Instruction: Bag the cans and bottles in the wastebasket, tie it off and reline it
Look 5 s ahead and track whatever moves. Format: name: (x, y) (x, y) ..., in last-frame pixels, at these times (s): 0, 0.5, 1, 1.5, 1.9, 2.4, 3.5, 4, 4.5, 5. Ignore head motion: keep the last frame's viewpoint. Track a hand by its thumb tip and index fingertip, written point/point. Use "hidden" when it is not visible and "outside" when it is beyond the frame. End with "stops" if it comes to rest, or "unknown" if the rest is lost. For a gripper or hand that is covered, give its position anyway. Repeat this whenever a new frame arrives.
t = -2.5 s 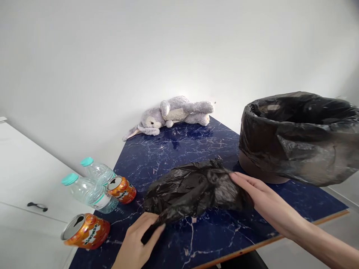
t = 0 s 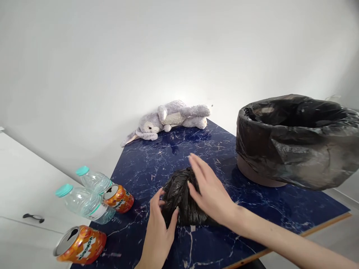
spare black trash bag: (184, 197) (188, 192) (187, 202) (193, 199) (195, 198) (186, 195) (215, 148) stops
left hand: (172, 207)/(162, 188) (175, 217)/(177, 195) (172, 208)/(175, 213) (181, 206)/(186, 188) (179, 207)/(182, 187) (158, 180)/(161, 176) (159, 183)/(164, 183) (162, 183)/(166, 184) (166, 184)/(169, 189) (167, 185)/(171, 191)
right hand: (189, 181)/(185, 158) (180, 194)/(179, 177) (201, 244)/(184, 211) (201, 190)/(194, 177) (187, 223)/(182, 197) (174, 256)/(172, 217) (203, 162)/(203, 153) (201, 164)/(201, 156) (195, 173)/(191, 177) (196, 175)/(192, 179)

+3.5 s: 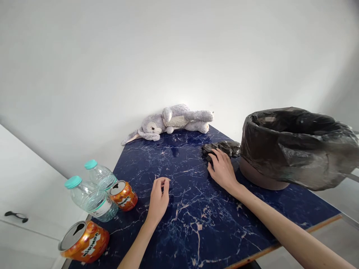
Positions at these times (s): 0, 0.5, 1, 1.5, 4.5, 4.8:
left hand: (167, 180)/(170, 181) (169, 180)/(172, 182) (174, 181)/(176, 187) (176, 182)/(178, 189) (177, 185)/(179, 192) (177, 184)/(179, 192)
right hand: (209, 163)/(208, 155) (205, 166)/(205, 158) (202, 173)/(197, 177) (202, 175)/(198, 179) (247, 216)/(220, 128) (194, 182)/(189, 178)

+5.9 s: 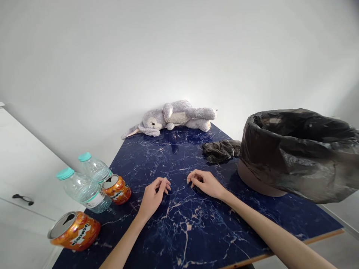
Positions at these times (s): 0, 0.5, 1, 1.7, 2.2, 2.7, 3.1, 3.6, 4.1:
brown plastic wastebasket: (287, 157) (287, 157) (275, 155) (208, 167) (184, 167) stops
black bin liner: (303, 153) (303, 153) (280, 146) (216, 158) (195, 164) stops
clear bottle with teal cap: (97, 170) (97, 170) (97, 170) (97, 170) (97, 170) (97, 170) (95, 175) (120, 138) (196, 117)
right hand: (190, 178)/(189, 182) (191, 179)/(188, 183) (260, 147)/(261, 126) (213, 173)/(215, 170) (148, 214)/(131, 217) (86, 176)/(85, 165) (77, 168)/(77, 161) (100, 141)/(91, 107) (188, 102)/(179, 86)

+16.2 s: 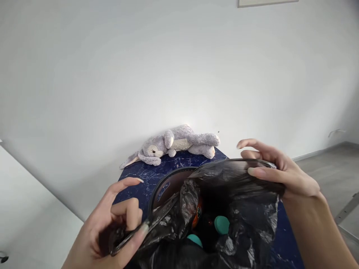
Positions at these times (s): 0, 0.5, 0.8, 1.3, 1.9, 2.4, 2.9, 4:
black bin liner: (216, 217) (196, 199) (194, 198) (192, 201) (197, 218) (174, 232) (184, 226) (184, 225)
right hand: (250, 170)/(239, 151) (271, 148)/(270, 139) (241, 173)/(233, 167) (230, 158)/(214, 157) (230, 162)/(208, 169) (201, 240)/(187, 240) (197, 210)/(203, 222) (180, 256)/(172, 183)

